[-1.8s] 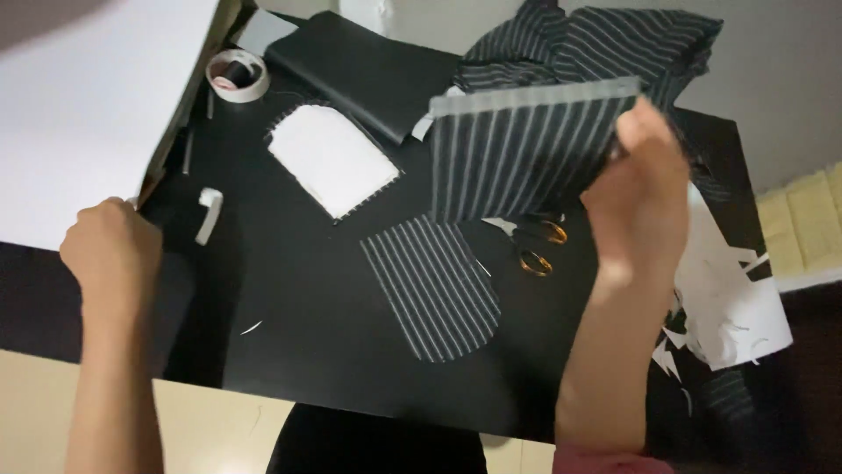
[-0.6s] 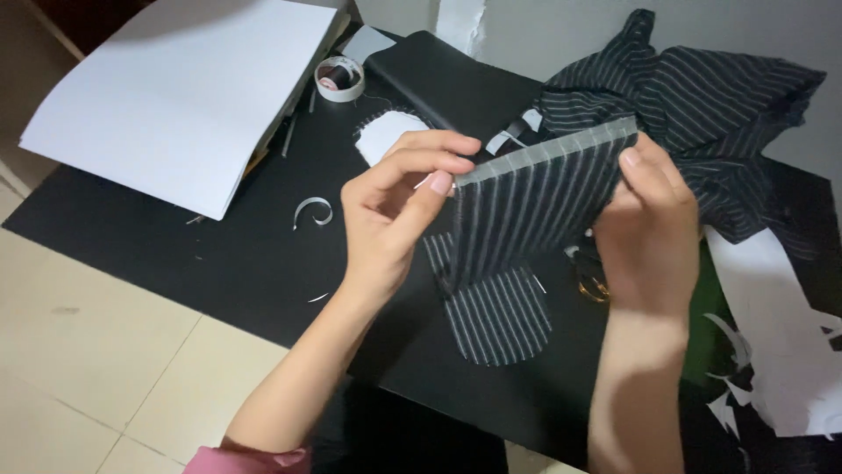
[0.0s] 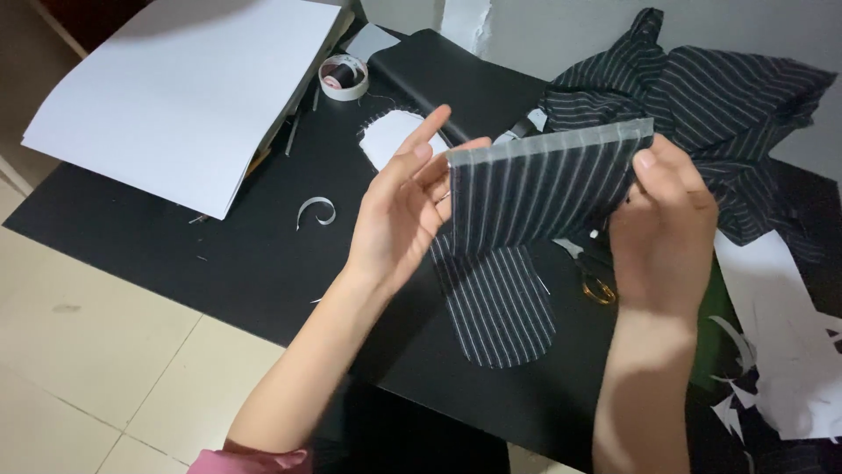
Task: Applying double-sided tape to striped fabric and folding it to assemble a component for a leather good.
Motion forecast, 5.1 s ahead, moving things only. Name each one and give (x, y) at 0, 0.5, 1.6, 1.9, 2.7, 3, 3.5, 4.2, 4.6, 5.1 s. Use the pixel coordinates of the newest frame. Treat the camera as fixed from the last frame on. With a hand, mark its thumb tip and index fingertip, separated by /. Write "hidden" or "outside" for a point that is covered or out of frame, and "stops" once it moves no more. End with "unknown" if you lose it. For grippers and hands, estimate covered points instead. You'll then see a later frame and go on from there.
rectangular striped fabric piece with taped edge: (542, 188) (318, 147) (511, 201) (474, 193) (462, 244) (459, 249) (459, 260) (456, 261) (489, 237) (493, 226)
rounded striped fabric piece: (497, 303) (497, 303) (507, 236) (528, 247) (525, 267) (524, 270) (525, 276) (524, 274) (522, 284) (517, 272)
left hand: (432, 156)/(454, 115) (292, 144)/(288, 139) (486, 213)/(495, 205) (462, 173)/(462, 155) (512, 211)/(561, 194) (510, 212)/(557, 192) (516, 221)/(567, 202) (521, 224)/(576, 201) (465, 194)/(445, 170) (490, 271)/(458, 226)
right hand: (637, 161)/(644, 179) (496, 203)/(510, 190) (563, 215)/(563, 233) (601, 217)/(585, 223) (529, 224)/(532, 228) (518, 229)/(527, 229) (524, 242)/(535, 244) (521, 241)/(532, 234) (557, 234)/(558, 238) (567, 239)/(563, 244)

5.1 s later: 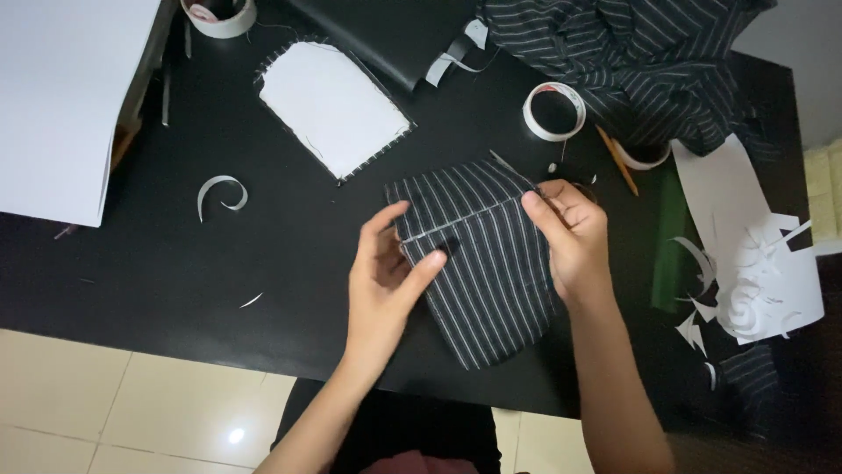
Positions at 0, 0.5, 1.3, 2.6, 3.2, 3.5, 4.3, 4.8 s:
rectangular striped fabric piece with taped edge: (447, 195) (440, 191) (439, 192) (456, 184) (466, 202) (471, 196) (468, 228) (481, 206)
rounded striped fabric piece: (484, 287) (480, 288) (475, 288) (457, 291) (464, 305) (468, 307) (465, 312) (476, 294)
left hand: (451, 260)/(405, 205) (435, 242)/(423, 224) (442, 247)/(426, 226) (462, 245)/(460, 227) (471, 268)/(473, 247) (477, 270)/(480, 248) (468, 277)/(477, 255) (445, 274)/(452, 249)
right hand: (535, 194)/(531, 201) (525, 201)/(521, 207) (531, 197)/(527, 206) (494, 240)/(499, 224) (495, 264)/(493, 246) (498, 262)/(497, 247) (503, 275)/(501, 250) (522, 256)/(523, 233)

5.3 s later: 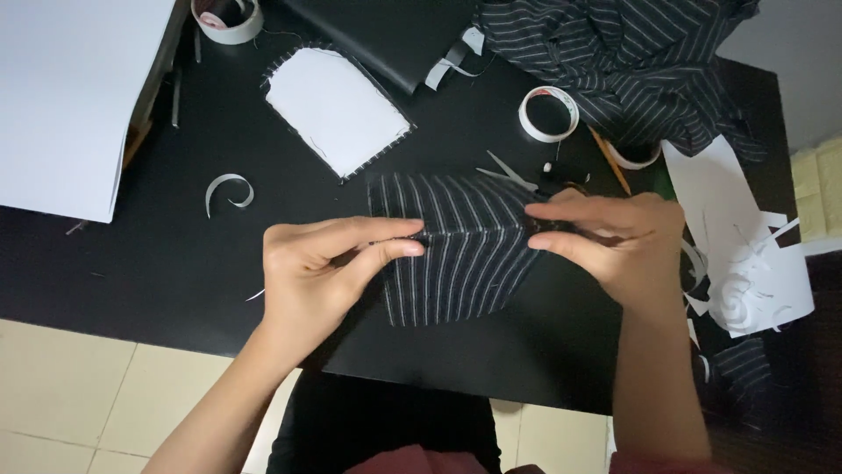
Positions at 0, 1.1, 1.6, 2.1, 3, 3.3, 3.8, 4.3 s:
rectangular striped fabric piece with taped edge: (447, 201) (381, 167) (438, 183) (459, 82) (435, 130) (406, 129) (412, 165) (399, 165)
rounded striped fabric piece: (454, 276) (382, 249) (426, 281) (416, 252) (418, 217) (365, 264) (329, 291) (327, 283)
left hand: (411, 246)/(416, 226) (348, 202)/(341, 188) (417, 206)/(420, 193) (394, 216)/(356, 83) (386, 171)/(388, 134) (340, 169)/(329, 103) (357, 215)/(369, 189) (341, 213)/(335, 161)
right hand: (527, 239)/(532, 206) (517, 196)/(521, 154) (468, 204)/(469, 193) (484, 219)/(536, 115) (468, 193)/(461, 155) (459, 183)/(487, 117) (387, 274)/(390, 227) (397, 249)/(407, 232)

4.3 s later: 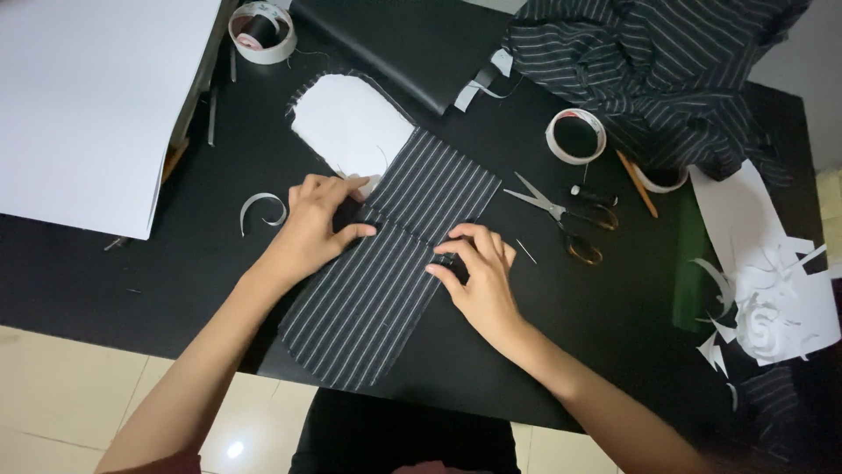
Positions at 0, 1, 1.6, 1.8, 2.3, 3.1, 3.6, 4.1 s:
rectangular striped fabric piece with taped edge: (432, 188) (461, 167) (514, 119) (519, 292) (489, 257) (391, 163) (377, 155) (427, 162)
rounded striped fabric piece: (358, 303) (558, 361) (517, 303) (510, 308) (487, 323) (371, 203) (339, 193) hidden
sewing needle with black thread: (526, 250) hidden hidden hidden hidden (517, 251) (505, 252) hidden
left hand: (373, 234)/(369, 183) (505, 218)/(538, 184) (466, 222)/(457, 236) (428, 232)/(460, 213) (472, 230)/(476, 212) (337, 146)/(341, 139) (306, 140)/(309, 131) (375, 192)/(375, 164)
right hand: (427, 270)/(437, 254) (576, 257)/(610, 152) (580, 210)/(577, 172) (569, 222)/(547, 211) (560, 220)/(564, 176) (527, 256)/(533, 245) (501, 254)/(505, 257) (698, 170)/(686, 187)

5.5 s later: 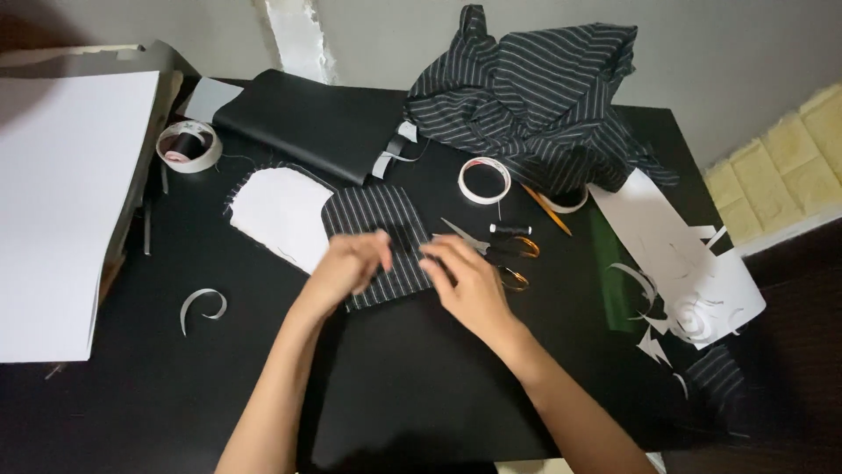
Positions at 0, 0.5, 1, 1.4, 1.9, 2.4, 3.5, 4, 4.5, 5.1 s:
rounded striped fabric piece: (382, 241) (382, 241) (382, 241) (441, 261) (446, 267) stops
sewing needle with black thread: (421, 253) (435, 276) (483, 233) (484, 252) (506, 219) (360, 237) (528, 136) (534, 136) (493, 160) (416, 208)
left hand: (377, 236)/(391, 266) (379, 251)/(391, 274) (344, 215)/(348, 242) (252, 200)/(275, 223) (139, 231)/(169, 259) (359, 199)/(332, 244) (310, 201)/(302, 228) (303, 202)/(298, 229) (337, 218)/(325, 166) (420, 239)/(428, 249)
right hand: (422, 268)/(417, 255) (446, 273)/(440, 280) (492, 232)/(485, 229) (501, 257)/(489, 254) (512, 218)/(509, 225) (376, 240)/(360, 241) (539, 142)/(529, 151) (547, 144)/(540, 154) (500, 162)/(488, 163) (418, 194)/(413, 205)

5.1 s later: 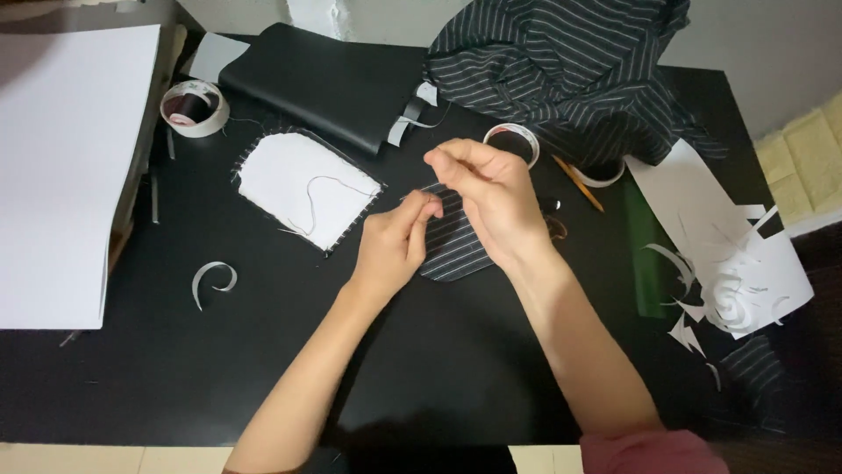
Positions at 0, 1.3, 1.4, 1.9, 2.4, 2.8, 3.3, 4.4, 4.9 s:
rounded striped fabric piece: (454, 237) (454, 237) (454, 237) (454, 237) (454, 237) (454, 237) (454, 237) (454, 237) (465, 211)
sewing needle with black thread: (430, 169) (435, 214) (435, 213) (431, 213) (437, 221) hidden hidden hidden hidden
left hand: (434, 204)/(442, 215) (423, 202)/(420, 220) (426, 203)/(419, 220) (421, 201)/(417, 220) (402, 188)/(397, 206) (340, 187)/(337, 198) (336, 248)/(371, 236) (642, 158)/(647, 173) (524, 248)/(540, 197)
right hand: (433, 152)/(427, 164) (441, 211)/(461, 214) (441, 214)/(464, 215) (438, 211)/(462, 221) (453, 221)/(454, 208) (795, 91)/(814, 71) (786, 168)/(763, 173) (656, 190)/(636, 173) unknown

